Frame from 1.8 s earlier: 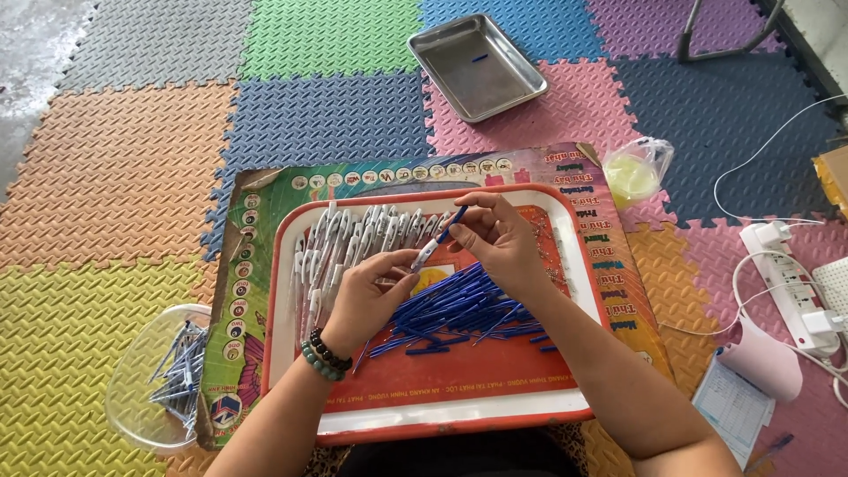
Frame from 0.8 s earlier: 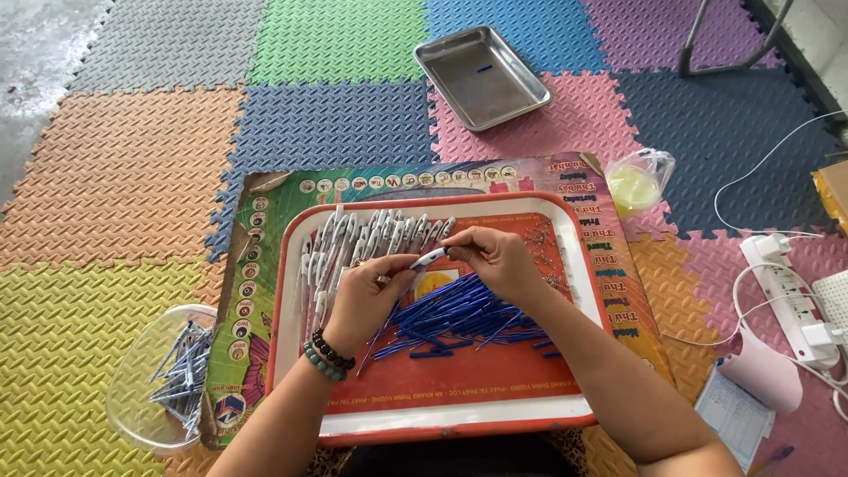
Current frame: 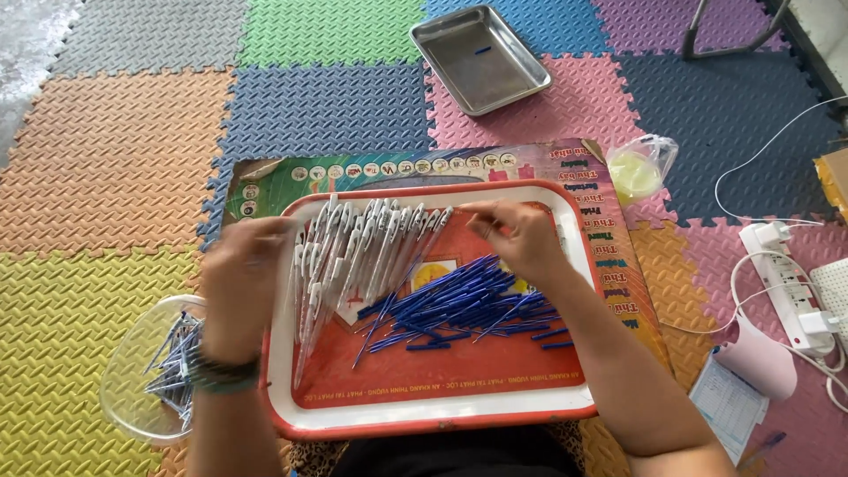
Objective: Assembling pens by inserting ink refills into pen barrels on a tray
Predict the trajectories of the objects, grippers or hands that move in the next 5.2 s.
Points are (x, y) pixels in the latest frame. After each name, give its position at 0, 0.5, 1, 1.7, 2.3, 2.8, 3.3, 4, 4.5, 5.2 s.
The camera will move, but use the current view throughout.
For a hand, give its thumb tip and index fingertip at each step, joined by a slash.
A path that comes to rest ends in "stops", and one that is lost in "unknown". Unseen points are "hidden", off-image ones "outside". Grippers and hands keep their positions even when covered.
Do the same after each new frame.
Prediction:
clear pen barrel with white clip: hidden hidden hidden (428, 251) (428, 259) (419, 248) (426, 246) (423, 249) (439, 260) (408, 246)
left hand: (288, 236)/(288, 218) (198, 284)/(188, 269) (354, 281)/(346, 266) (417, 285)/(425, 256) (416, 288)/(425, 261) (425, 266)/(422, 242) (433, 268)/(424, 240) (433, 270)/(425, 239) (438, 288)/(440, 257) (408, 272)/(409, 240)
right hand: (464, 224)/(458, 210) (523, 217)/(522, 212) (520, 235)/(522, 229) (480, 220)/(481, 212) (464, 217)/(468, 209) (450, 245)/(449, 236) (434, 263)/(436, 256) (437, 251)/(442, 248) (470, 211)/(472, 208) (500, 309)/(496, 295)

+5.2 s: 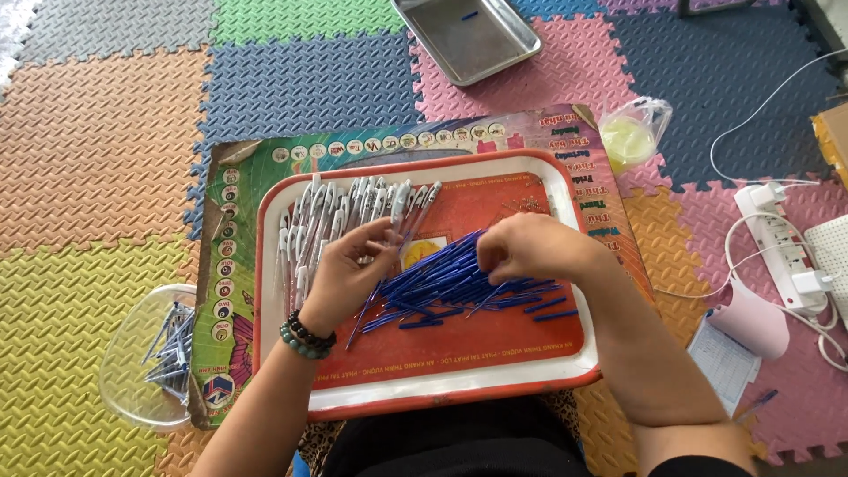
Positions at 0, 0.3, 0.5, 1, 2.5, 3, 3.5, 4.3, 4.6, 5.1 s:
clear pen barrel with white clip: (395, 225) (391, 229) (360, 210) (352, 223) (409, 244) (391, 227) (375, 236) (377, 233) (375, 235) (385, 247)
clear pen barrel with white clip: (423, 215) (423, 215) (423, 215) (423, 215) (423, 215) (423, 215) (423, 215) (434, 229) (443, 236) (465, 174)
left hand: (396, 252)/(396, 219) (389, 251)/(384, 216) (361, 243)/(357, 205) (364, 239)/(368, 218) (399, 259)/(405, 233) (388, 248)/(385, 231) (373, 254)/(371, 240) (375, 255)/(372, 236) (374, 254)/(372, 232) (382, 266)/(382, 239)
right hand: (492, 285)/(487, 271) (504, 292)/(504, 282) (504, 289)/(507, 276) (521, 292)/(513, 285) (435, 204)/(421, 207) (462, 209)/(452, 205) (458, 215)/(440, 192) (448, 206)/(432, 196) (464, 207)/(458, 211) (478, 151)/(477, 130)

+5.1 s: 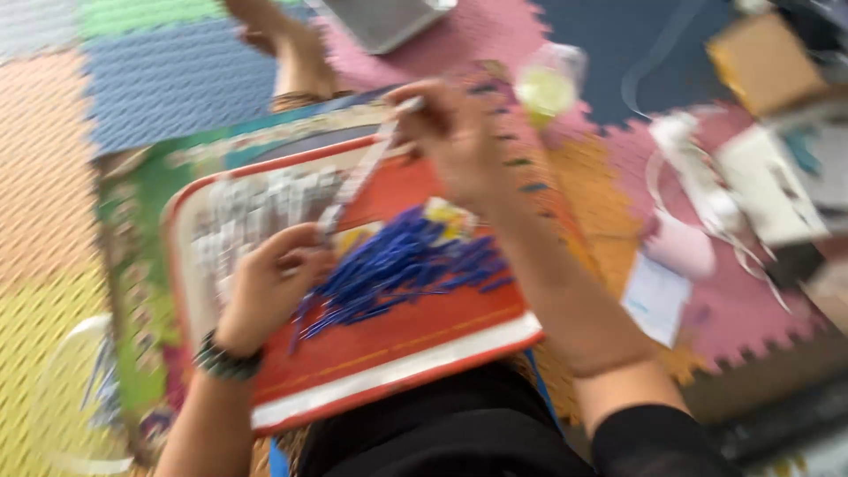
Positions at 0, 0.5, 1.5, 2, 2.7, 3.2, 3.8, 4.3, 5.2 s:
clear pen barrel with white clip: (322, 236) (314, 233) (277, 225) (309, 228) (323, 238) (323, 234) (325, 231) (323, 233) (321, 237)
clear pen barrel with white clip: (378, 148) (396, 206) (381, 232) (381, 232) (381, 232) (381, 232) hidden hidden hidden
left hand: (322, 257)/(317, 228) (313, 248)/(312, 218) (283, 230)/(274, 203) (307, 244)/(303, 215) (326, 251)/(324, 222) (323, 250)/(321, 219) (321, 247)/(320, 223) stops
right hand: (397, 118)/(392, 93) (389, 167)/(381, 150) (313, 284)/(325, 275) (350, 198)/(340, 191) (346, 192)/(340, 170) (368, 166)/(349, 152) (360, 179)/(356, 167) (352, 196)/(345, 194) (352, 201)/(345, 200)

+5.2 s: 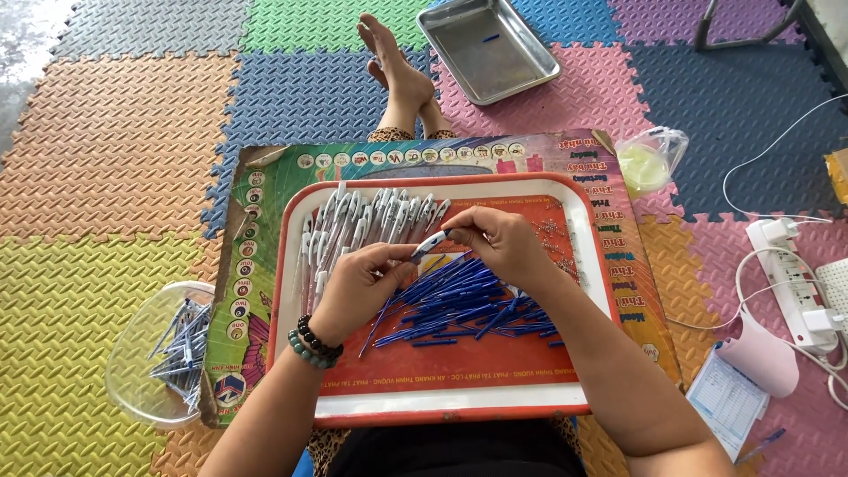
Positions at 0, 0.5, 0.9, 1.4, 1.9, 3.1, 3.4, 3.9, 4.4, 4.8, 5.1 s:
clear pen barrel with white clip: (415, 256) (181, 290) hidden hidden hidden hidden hidden hidden hidden hidden hidden
clear pen barrel with white clip: hidden (499, 246) (446, 255) (406, 244) (417, 260) (417, 254) (419, 256) (419, 257) (403, 244) (420, 259) (421, 263)
thin blue ink refill: hidden hidden hidden hidden hidden (470, 211) (470, 216) (441, 222) hidden hidden hidden
left hand: (410, 264)/(415, 248) (193, 301)/(187, 289) (356, 275)/(357, 233) (403, 263)/(400, 234) (414, 275)/(419, 247) (407, 270)/(412, 239) (406, 271)/(413, 240) (412, 274)/(420, 242) (397, 261)/(398, 230) (414, 272)/(418, 243) (417, 275)/(422, 245)
right hand: (452, 231)/(446, 229) (485, 233)/(486, 219) (441, 237)/(445, 201) (451, 248)/(455, 237) (443, 230)/(443, 226) (505, 200)/(503, 202) (502, 200)/(500, 201) (453, 226)/(443, 212) (445, 258)/(443, 248) (465, 221)/(458, 187) (453, 224)/(463, 182)

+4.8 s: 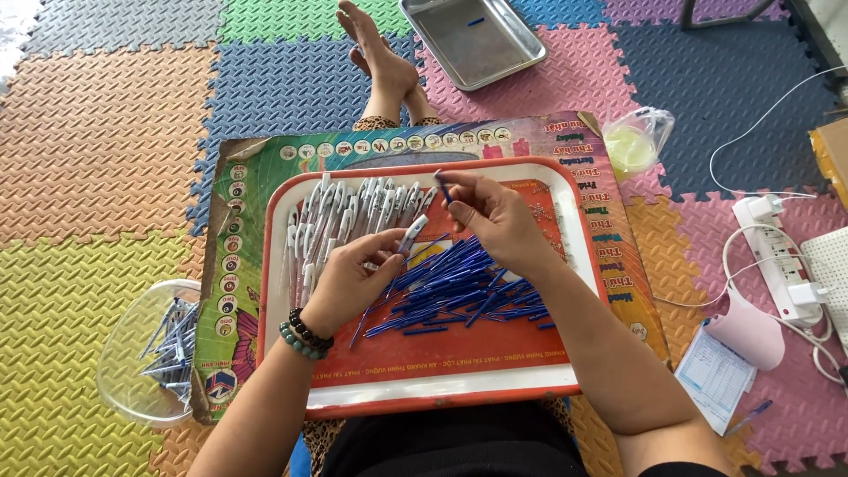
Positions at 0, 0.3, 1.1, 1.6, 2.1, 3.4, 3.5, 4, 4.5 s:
short blue pen plunger: (444, 191) (445, 189) (439, 210) (438, 217) hidden hidden hidden hidden hidden
clear pen barrel with white clip: hidden hidden hidden hidden hidden hidden hidden (326, 245) (402, 261)
left hand: (401, 260)/(404, 231) (404, 263)/(408, 233) (401, 254)/(406, 237) (402, 254)/(407, 238) (402, 260)/(409, 242) (324, 300)/(299, 267) (331, 294)/(306, 256) (340, 285)/(329, 246) (408, 256)/(407, 233)
right hand: (450, 207)/(442, 172) (438, 210)/(446, 167) (447, 199)/(454, 192) (441, 213)/(438, 211) (440, 216)/(437, 213) (502, 204)/(505, 202) (530, 210)/(533, 210) (518, 226)/(512, 213) (461, 204)/(465, 190)

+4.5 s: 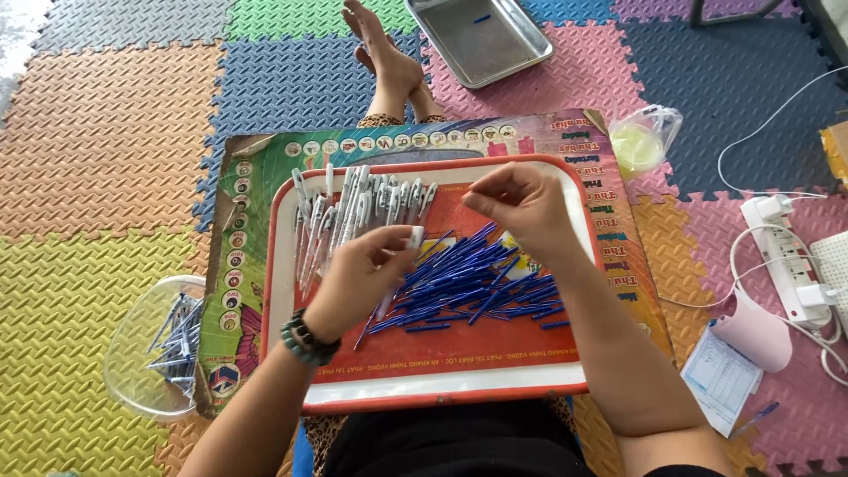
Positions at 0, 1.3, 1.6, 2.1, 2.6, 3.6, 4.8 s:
clear pen barrel with white clip: (404, 258) (386, 254) (391, 256) (394, 260) (404, 268) stops
thin blue ink refill: hidden (434, 209) (440, 205) (441, 215) (433, 234) hidden hidden
left hand: (411, 254)/(410, 231) (383, 244)/(393, 218) (387, 246)/(398, 219) (393, 252)/(405, 224) (404, 263)/(418, 236) (401, 263)/(416, 240) (408, 265)/(421, 245)
right hand: (464, 202)/(468, 188) (466, 197)/(463, 197) (474, 193)/(466, 189) (470, 197)/(463, 192) (441, 223)/(430, 220) (443, 226)/(441, 221) (433, 234)/(427, 231)

